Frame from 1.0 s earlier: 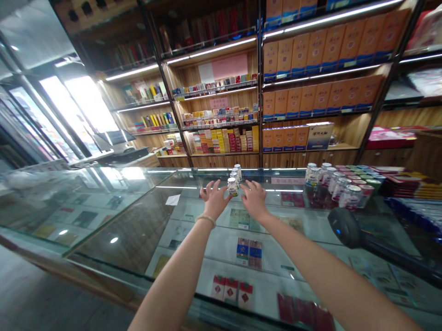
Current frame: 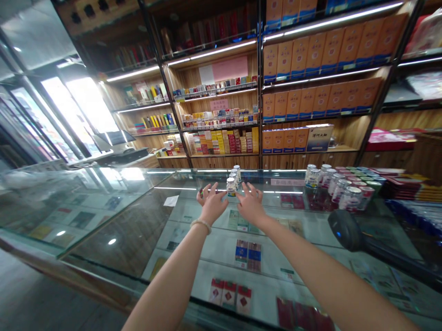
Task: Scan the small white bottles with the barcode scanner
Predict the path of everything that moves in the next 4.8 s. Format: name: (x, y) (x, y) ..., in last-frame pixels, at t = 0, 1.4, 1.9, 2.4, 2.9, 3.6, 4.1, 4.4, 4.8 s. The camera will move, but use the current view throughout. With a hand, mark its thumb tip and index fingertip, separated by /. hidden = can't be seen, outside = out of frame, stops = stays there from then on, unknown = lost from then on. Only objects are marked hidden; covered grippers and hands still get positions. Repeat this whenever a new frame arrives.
left hand: (225, 200)/(227, 193) (224, 201)/(228, 193) (225, 200)/(228, 193) (225, 201)/(229, 193) (225, 200)/(229, 192) (228, 198)/(221, 184) (226, 193)/(222, 180) (237, 188)/(234, 173) (272, 183)/(264, 166)
right hand: (240, 203)/(235, 194) (239, 202)/(237, 192) (239, 201)/(238, 191) (239, 201)/(237, 193) (239, 201)/(238, 191) (238, 195)/(241, 185) (237, 191)/(241, 180) (252, 186)/(254, 172) (302, 185)/(300, 169)

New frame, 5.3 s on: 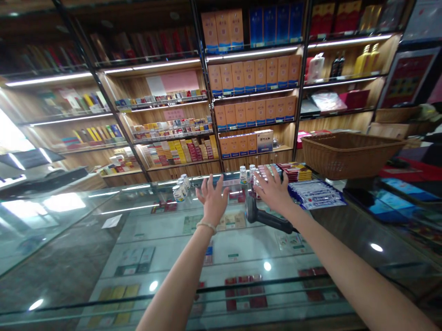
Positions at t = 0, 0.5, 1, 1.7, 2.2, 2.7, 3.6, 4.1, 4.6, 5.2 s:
small white bottle: (243, 177) (243, 177) (243, 177) (243, 177) (243, 178) (240, 179) (241, 188) (239, 192) (234, 190) (233, 191)
left hand: (225, 189)/(222, 177) (228, 195)/(226, 184) (225, 198)/(224, 187) (226, 200)/(224, 190) (227, 200)/(225, 190) (228, 200)/(225, 189) (238, 199)/(229, 184) (239, 199)/(232, 191) (230, 197)/(225, 189) (230, 199)/(226, 190)
right hand: (255, 185)/(254, 173) (262, 191)/(261, 180) (260, 186)/(260, 177) (244, 177)/(245, 170) (244, 177)/(243, 172) (241, 174)/(243, 172) (246, 176)/(250, 182) (246, 179)/(250, 186) (247, 179)/(245, 182) (246, 200)/(248, 182)

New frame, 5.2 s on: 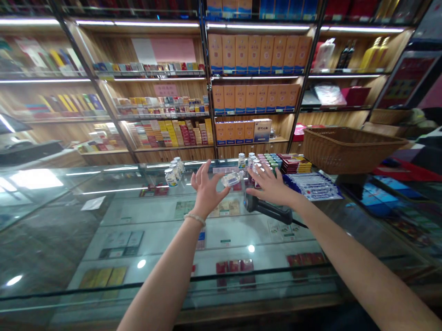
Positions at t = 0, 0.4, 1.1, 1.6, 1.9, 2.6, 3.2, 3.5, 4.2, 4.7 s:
black handheld barcode scanner: (264, 208) (264, 208) (260, 187) (263, 199) (264, 198) (264, 197) (262, 198) (262, 201) stops
right hand: (246, 189)/(247, 170) (251, 214)/(259, 187) (254, 195)/(254, 184) (251, 210)/(254, 207) (251, 208)/(256, 208) (251, 209)/(254, 207) (258, 206)/(258, 195) (259, 207)/(257, 196) (259, 209)/(258, 198) (251, 211)/(255, 190)

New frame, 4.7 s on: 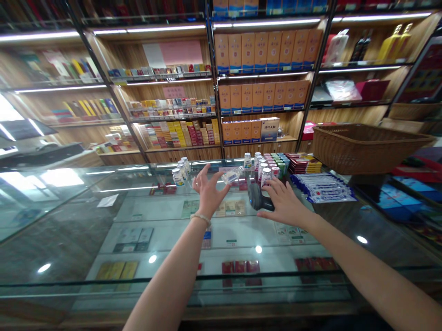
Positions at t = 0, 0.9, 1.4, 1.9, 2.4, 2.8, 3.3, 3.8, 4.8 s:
small white bottle: (232, 176) (240, 179) (248, 176) (245, 180) (239, 173) (244, 172) (240, 172) (223, 168) (172, 196)
left hand: (228, 184)/(224, 175) (237, 187)/(233, 176) (245, 190)/(236, 172) (245, 191)/(240, 183) (240, 184)/(231, 178) (242, 185)/(239, 178) (235, 181)/(236, 178) (220, 178)/(220, 175) (170, 205)/(170, 203)
right hand: (257, 211)/(261, 190) (251, 169)/(252, 175) (256, 167)/(254, 165) (252, 173)/(247, 168) (242, 176)/(244, 175) (248, 172)/(247, 171) (246, 171)/(244, 172) (229, 167)/(229, 169) (178, 198)/(177, 197)

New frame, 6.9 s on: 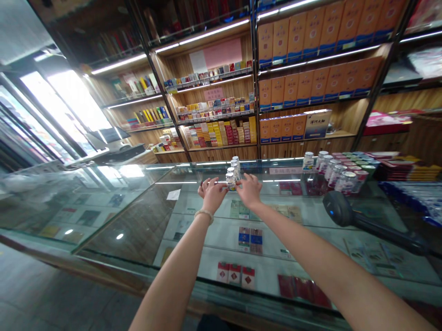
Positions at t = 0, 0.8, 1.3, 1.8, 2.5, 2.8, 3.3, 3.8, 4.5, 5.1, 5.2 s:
left hand: (227, 189)/(227, 186) (226, 188)/(226, 185) (224, 185)/(210, 171) (220, 181)/(211, 169) (249, 174)/(241, 159) (275, 173)/(269, 161) (301, 176)/(295, 163) (308, 167)/(305, 154) (306, 156)/(299, 147) (304, 162)/(296, 153) (303, 163)/(295, 154)
right hand: (237, 186)/(236, 186) (236, 185)/(235, 186) (239, 184)/(244, 172) (237, 187)/(241, 173) (291, 183)/(290, 169) (329, 178)/(324, 165) (352, 175)/(346, 164) (354, 180)/(347, 167) (340, 162)/(335, 152) (308, 152)/(303, 145) (307, 152)/(302, 147)

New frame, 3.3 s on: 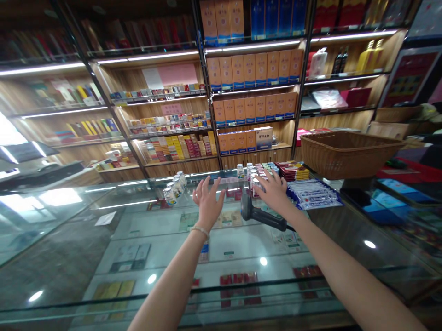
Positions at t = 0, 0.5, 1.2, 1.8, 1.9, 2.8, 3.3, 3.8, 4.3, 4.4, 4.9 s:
small white bottle: (240, 171) (240, 171) (240, 171) (239, 170) (239, 170) (239, 172) (226, 180) (228, 195) (228, 199) stops
left hand: (222, 191)/(219, 179) (229, 182)/(228, 172) (234, 172)/(231, 164) (238, 176)/(233, 169) (238, 177)/(232, 169) (238, 177)/(235, 176) (223, 187)/(222, 184) (224, 202)/(223, 200) (225, 205)/(224, 204) stops
right hand: (255, 185)/(255, 177) (256, 189)/(254, 180) (249, 177)/(248, 168) (239, 168)/(237, 162) (239, 168)/(237, 163) (237, 168)/(236, 167) (224, 175)/(225, 174) (228, 189)/(228, 188) (228, 194)/(228, 193) stops

